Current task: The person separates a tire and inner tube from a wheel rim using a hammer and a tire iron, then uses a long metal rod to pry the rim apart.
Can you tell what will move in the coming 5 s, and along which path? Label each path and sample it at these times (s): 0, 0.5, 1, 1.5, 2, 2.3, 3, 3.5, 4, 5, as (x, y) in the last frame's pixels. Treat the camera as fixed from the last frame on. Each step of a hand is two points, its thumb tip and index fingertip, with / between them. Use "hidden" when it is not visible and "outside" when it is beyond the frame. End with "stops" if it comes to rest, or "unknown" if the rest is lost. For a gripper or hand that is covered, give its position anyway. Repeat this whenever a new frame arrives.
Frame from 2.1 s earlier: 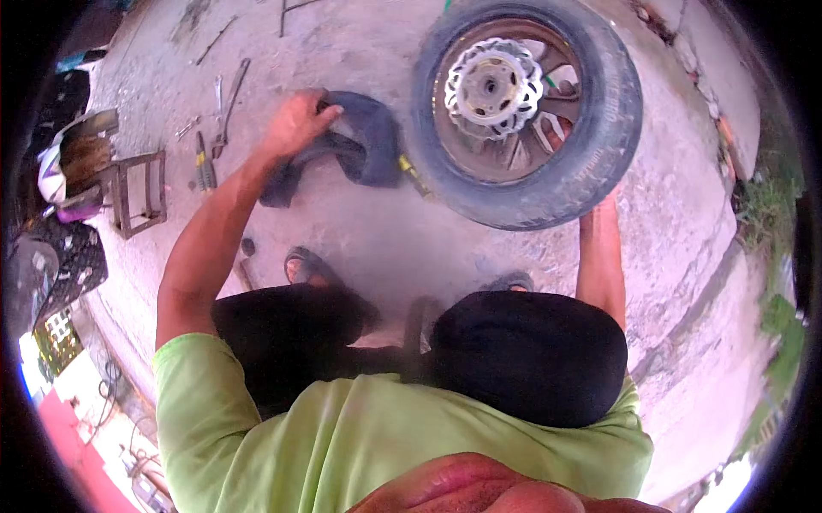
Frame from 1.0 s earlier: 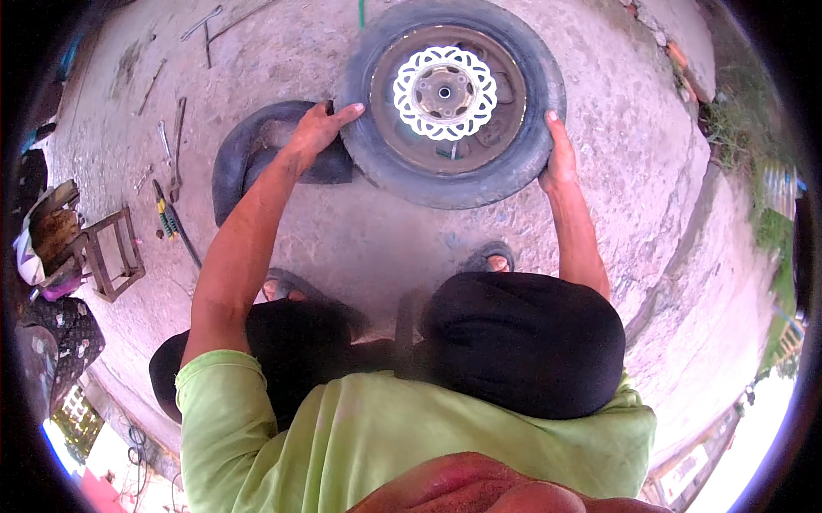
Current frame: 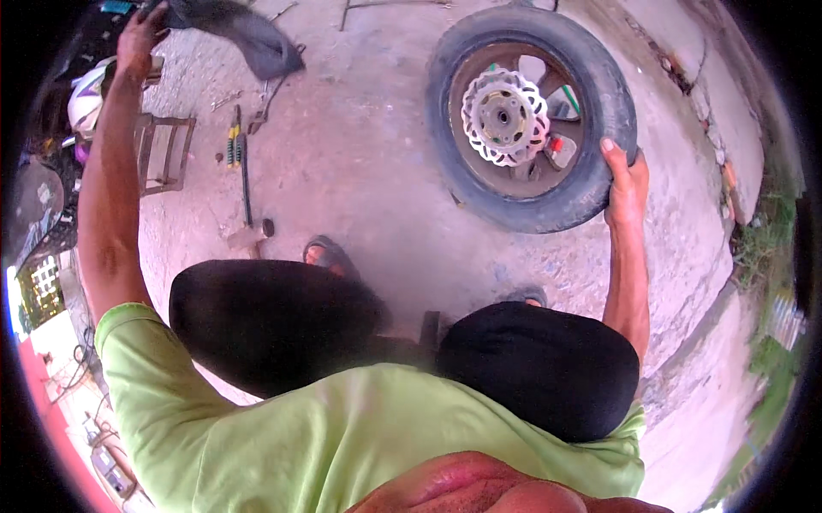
motorcycle wheel with tire: (529, 118) (346, 99) (321, 139) (331, 154) (329, 158) (339, 142) (341, 144) (344, 123) stops
black rubber inner tube: (238, 32) (264, 28) stops
large adjustable wrench: (267, 101) (267, 101) (267, 101) (267, 101) (267, 101) (267, 101) (267, 101) (267, 101) (267, 101) (279, 116)
left hand: (160, 13)/(162, 12) (247, 59)/(274, 58) (243, 151)/(252, 147) (257, 176)/(267, 171) (252, 174)/(263, 170) (268, 170)/(281, 165) (279, 163)/(293, 158) (275, 148)/(276, 152) (257, 133)/(245, 119) (165, 212)/(171, 200)
right hand: (604, 142)/(607, 139) (394, 176)/(384, 92) (402, 134)/(413, 123) (393, 120)/(409, 127) (443, 98)/(455, 104) (545, 118)/(569, 130) (538, 116)/(546, 121) (512, 102)/(526, 93) (440, 93)/(446, 87) (181, 164)/(184, 145)

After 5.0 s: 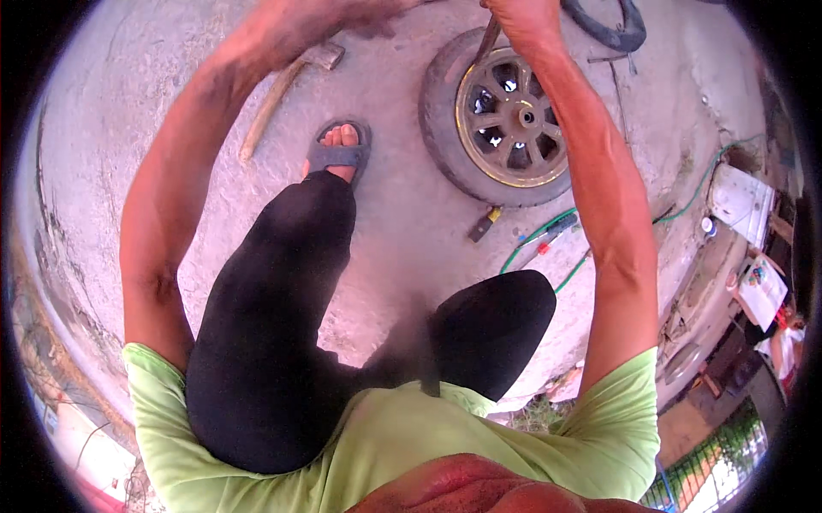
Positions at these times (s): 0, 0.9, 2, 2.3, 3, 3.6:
large adjustable wrench: (491, 32) (497, 27) (543, 43) (532, 30) (480, 23) (468, 41)
sledgehammer with wooden handle: (285, 85) (282, 79) (287, 80) (286, 81) (316, 81) outside
left hand: outside (278, 129)/(257, 99) (282, 113)/(277, 103) (279, 115)/(273, 106) (333, 79)/(328, 84) outside
right hand: outside (477, 18)/(488, 9) (495, 24)/(500, 29) (486, 25)/(496, 31) (448, 3)/outside (450, 30)/(446, 16)

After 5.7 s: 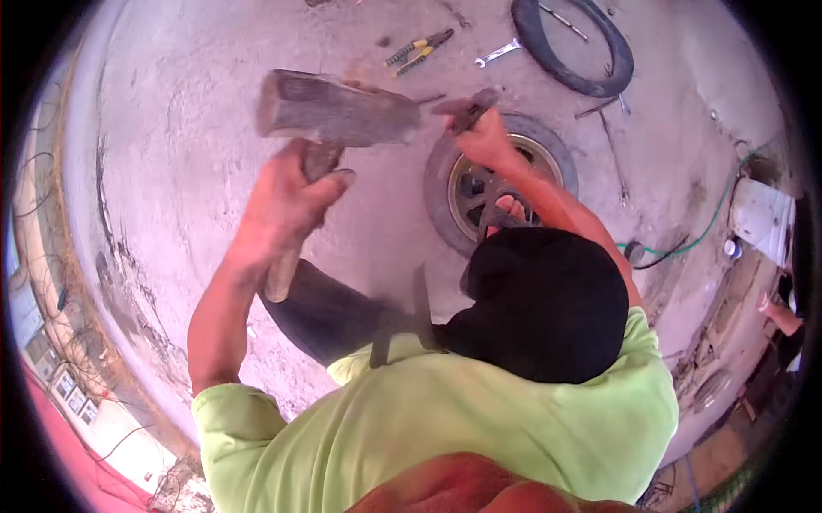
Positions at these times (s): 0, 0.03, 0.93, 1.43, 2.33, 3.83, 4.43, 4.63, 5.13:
large adjustable wrench: (467, 115) (461, 118) (434, 131) (436, 123) (475, 100) (441, 120) (537, 115) (590, 157) (596, 204)
sledgehammer with wooden handle: (321, 151) (311, 151) (345, 118) (113, 197) (322, 172) (188, 110) (355, 203) (367, 223) (364, 221)
left hand: (347, 176)/(330, 159) (341, 174)/(324, 157) (344, 149)/(330, 140) (159, 136)/(161, 132) (344, 191)/(332, 182) (241, 131)/(226, 115) (368, 198)/(364, 201) (379, 220)/(379, 220) (333, 183)/(325, 184)
right hand: (451, 130)/(441, 114) (449, 129)/(439, 115) (428, 139)/(412, 124) (425, 137)/(412, 124) (452, 106)/(450, 97) (425, 124)/(422, 121) (533, 128)/(542, 123) (580, 163)/(591, 167) (591, 195)/(595, 196)

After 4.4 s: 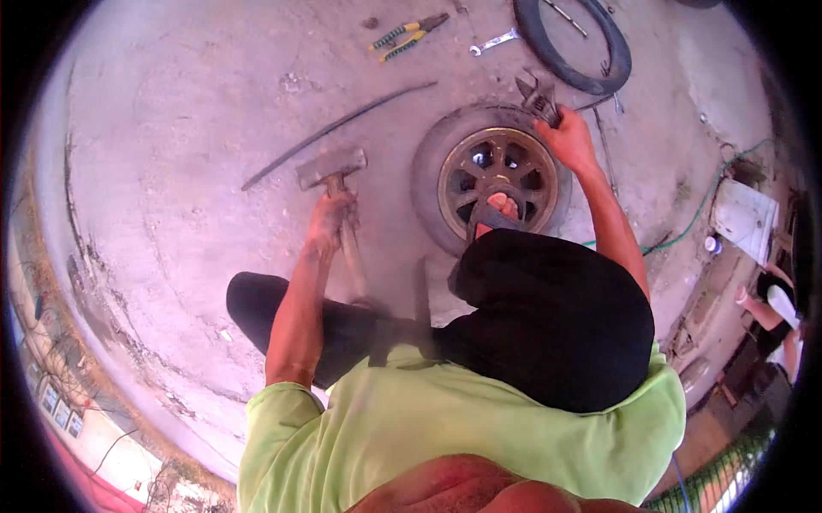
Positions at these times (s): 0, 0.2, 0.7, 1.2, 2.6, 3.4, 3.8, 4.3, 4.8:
large adjustable wrench: (546, 110) (590, 155) (591, 201) (582, 205) stops
sledgehammer with wooden handle: (339, 199) (350, 219) (347, 216) (347, 216) (347, 216) (351, 212) (339, 211) (226, 422) (219, 512)
long curved metal pry bar: (334, 126) (334, 126) (334, 126) (342, 126) (419, 80) (542, 137) (530, 117) (486, 348) (498, 281)
left hand: (353, 193)/(349, 196) (363, 214)/(362, 214) (312, 174)/(303, 175) (285, 175)/(282, 171) (334, 222)/(332, 210) (360, 229)/(348, 223) (350, 192)/(352, 194) (261, 440)/(257, 413) outside
right hand: (538, 122)/(546, 118) (578, 159)/(588, 164) (584, 191)/(588, 192) (571, 142)/(576, 136) (340, 81)/(331, 84) (538, 147)/(347, 10) (563, 49)/(432, 27) (420, 347)/(392, 322) (323, 357)/(281, 334)

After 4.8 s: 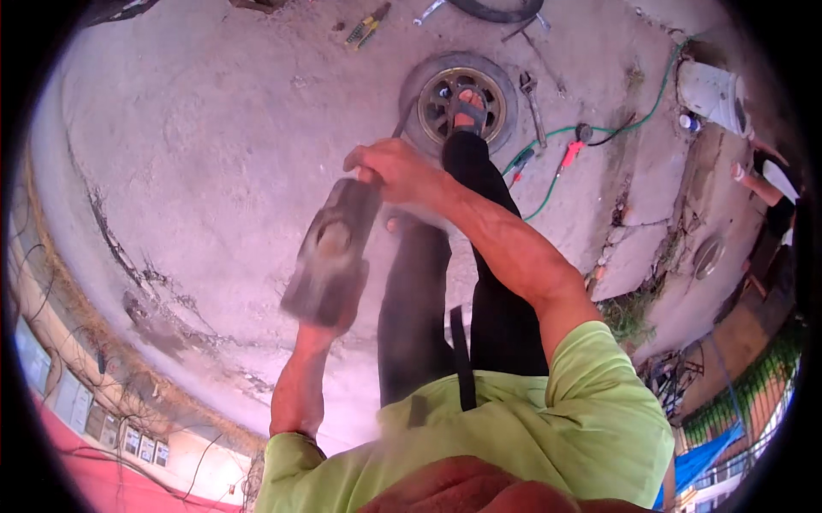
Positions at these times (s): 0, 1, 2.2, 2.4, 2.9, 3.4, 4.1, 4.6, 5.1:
sledgehammer with wooden handle: (329, 263) (293, 240) hidden (325, 171) (319, 200) hidden (298, 225) (320, 261) (271, 229)
long curved metal pry bar: (399, 128) (379, 114) (383, 109) (401, 98) (396, 101) (388, 96) (375, 116) (388, 129) (359, 120)
left hand: (355, 271)/(348, 281) (338, 259)/(329, 261) (101, 447)/(99, 426) (256, 239)/(248, 244) (356, 209)/(346, 218) unknown
right hand: (368, 179)/(354, 167) (367, 127)/(350, 124) (368, 125)/(352, 120) (375, 138)/(360, 130) (370, 103)/(362, 101) (368, 105)/(355, 100) (352, 130)/(339, 122) (362, 157)/(348, 151) (348, 127)/(335, 124)

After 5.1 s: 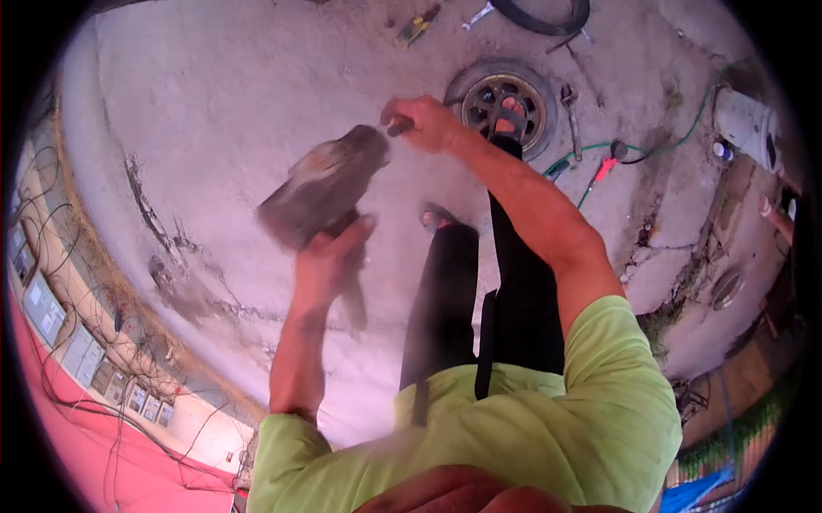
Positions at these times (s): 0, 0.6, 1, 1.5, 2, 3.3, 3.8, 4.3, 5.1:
sledgehammer with wooden handle: (330, 213) (322, 206) (356, 205) (105, 390) (248, 247) (372, 279) (376, 277) (390, 279) (386, 243)
long curved metal pry bar: (414, 121) (432, 97) (430, 113) (428, 106) (454, 143) (439, 151) (456, 151) (465, 153) (449, 143)
left hand: (364, 220)/(358, 225) (339, 227)/(332, 231) (387, 215)/(378, 226) (101, 402)/(92, 364) (298, 233)/(289, 235) (393, 282)/(390, 287) (399, 281)/(397, 288) (413, 283)/(409, 289) (418, 252)/(407, 256)
right hand: (403, 126)/(391, 122) (406, 118)/(393, 109) (403, 126)/(393, 115) (409, 113)/(397, 105) (438, 155)/(428, 142) (421, 191)/(406, 175) (438, 172)/(426, 164) (447, 170)/(436, 165) (433, 149)/(418, 147)

